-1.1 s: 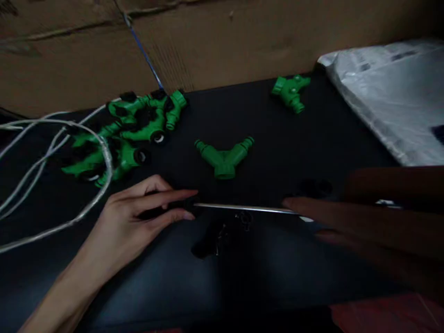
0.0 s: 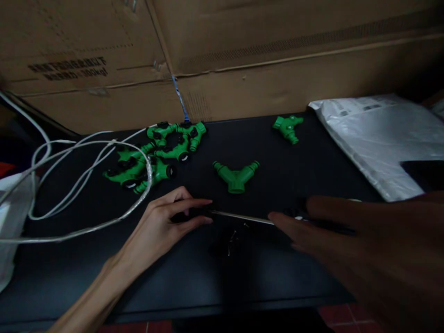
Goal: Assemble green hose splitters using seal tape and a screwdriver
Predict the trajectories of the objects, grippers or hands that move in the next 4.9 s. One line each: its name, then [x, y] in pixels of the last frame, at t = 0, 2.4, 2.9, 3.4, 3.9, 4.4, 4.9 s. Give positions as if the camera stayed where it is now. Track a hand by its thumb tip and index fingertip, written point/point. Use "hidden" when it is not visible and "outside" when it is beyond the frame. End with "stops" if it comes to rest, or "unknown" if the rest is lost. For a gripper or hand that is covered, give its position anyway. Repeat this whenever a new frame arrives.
blue-handled screwdriver: hidden hidden hidden [303, 209] [251, 166] [254, 122] [251, 140]
black plastic connector cap: [201, 212] [201, 212] [202, 213] [194, 215] [230, 212] [231, 167] [235, 169]
left hand: [207, 218]/[214, 201] [203, 220]/[207, 206] [206, 222]/[208, 208] [194, 226]/[197, 202] [225, 227]/[229, 190] [229, 182]/[227, 158] [217, 176]/[231, 169]

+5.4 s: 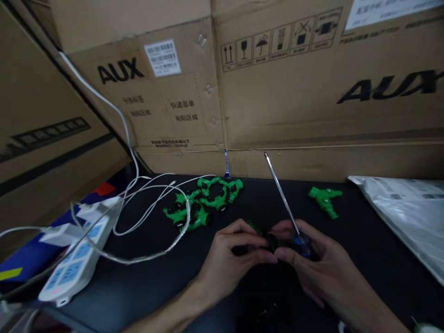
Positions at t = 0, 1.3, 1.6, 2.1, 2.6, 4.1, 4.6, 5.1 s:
blue-handled screwdriver: [289, 213] [286, 217] [291, 216] [291, 213] [286, 222] [285, 222] [284, 223] [277, 227]
black plastic connector cap: [272, 242] [275, 248] [280, 246] [274, 251] [272, 250] [268, 251] [272, 251] [271, 256]
left hand: [280, 259]/[273, 250] [261, 247]/[259, 231] [236, 211]/[234, 222] [264, 247]/[264, 247] [269, 263]/[271, 257] [270, 250]/[266, 271] [271, 267]/[274, 256] [272, 267]/[276, 272]
right hand: [272, 243]/[274, 237] [273, 249]/[273, 245] [281, 253]/[274, 240] [268, 270]/[270, 240] [265, 254]/[268, 249] [265, 257]/[267, 244] [267, 248]/[268, 246] [264, 258]/[267, 253]

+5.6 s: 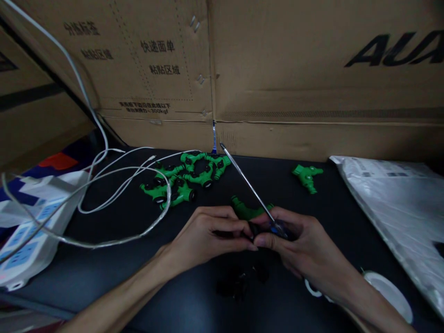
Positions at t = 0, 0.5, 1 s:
blue-handled screwdriver: [261, 202] [295, 187] [307, 189]
black plastic connector cap: [253, 231] [280, 207] [290, 202]
small white washer: hidden [251, 248] [306, 282]
left hand: [251, 247]/[252, 241] [251, 248]/[256, 244] [303, 279]/[310, 275]
right hand: [247, 238]/[250, 230] [279, 212]/[278, 204] [291, 208]/[285, 201]

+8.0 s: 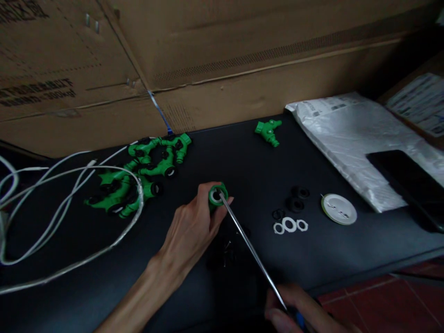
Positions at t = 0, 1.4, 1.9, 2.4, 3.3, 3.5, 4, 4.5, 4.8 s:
blue-handled screwdriver: hidden hidden hidden [293, 186] [281, 184] [282, 185] [279, 185] [275, 174] [274, 180]
green Y-shaped hose splitter: [217, 196] [225, 205] [223, 206] [222, 207] [214, 203] [214, 203] [210, 200] [211, 201] [209, 197]
left hand: [225, 200]/[219, 190] [223, 219]/[233, 201] [225, 218]/[232, 204] [220, 215]/[230, 203] [214, 211]/[227, 197] [216, 212]/[227, 199] [219, 211]/[223, 199] [219, 213]/[226, 198] [219, 209]/[221, 196]

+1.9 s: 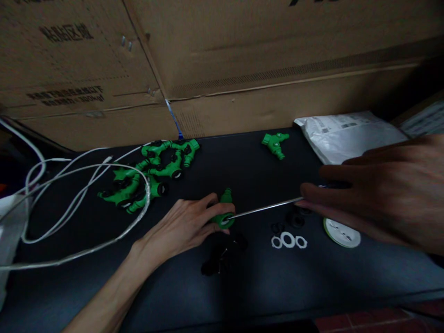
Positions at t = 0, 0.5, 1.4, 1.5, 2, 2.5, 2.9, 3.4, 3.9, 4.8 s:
blue-handled screwdriver: hidden [293, 201] [282, 197] [283, 199] [280, 199] [277, 187] [276, 193] [326, 182] [364, 194] [351, 203]
green Y-shaped hose splitter: [223, 213] [222, 214] [214, 209] [214, 209] [212, 206] [212, 207] [210, 203] [207, 194] [213, 195] [224, 196]
left hand: [224, 225]/[233, 212] [220, 221]/[230, 211] [214, 216]/[228, 204] [216, 218]/[228, 206] [219, 217]/[224, 206] [218, 220]/[227, 205] [219, 215]/[222, 203] [218, 204]/[223, 186] [218, 205]/[222, 186] [225, 212]/[225, 188]

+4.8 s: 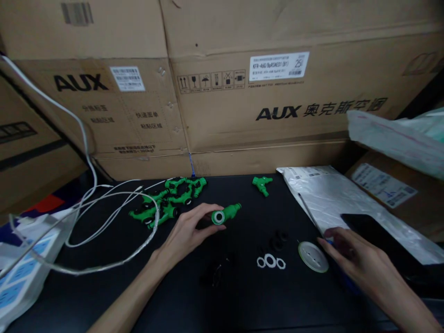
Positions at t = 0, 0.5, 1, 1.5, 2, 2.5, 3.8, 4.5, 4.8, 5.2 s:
green Y-shaped hose splitter: [222, 216] [227, 197] [230, 201] [228, 204] [229, 203] [223, 208] [211, 203] [216, 211] stops
round pin badge: [313, 256] [313, 256] [313, 256] [313, 256] [313, 256] [313, 256] [315, 256] [288, 215] [238, 192] [241, 202]
left hand: [222, 228]/[222, 210] [220, 204]/[217, 203] [224, 211]/[225, 215] [226, 215]/[225, 216] [223, 214]/[223, 210] [228, 223]/[225, 201] [219, 202]/[219, 195] [225, 213]/[225, 202] [224, 213]/[225, 199] [224, 217]/[223, 200]
right hand: [321, 240]/[328, 241] [223, 195]/[217, 198] [218, 209]/[224, 206] [219, 213]/[223, 210] [225, 204]/[223, 203] [226, 205]/[218, 205] [311, 262]/[314, 243] [272, 218]/[271, 218] [229, 196]/[234, 205] [231, 205]/[233, 218]

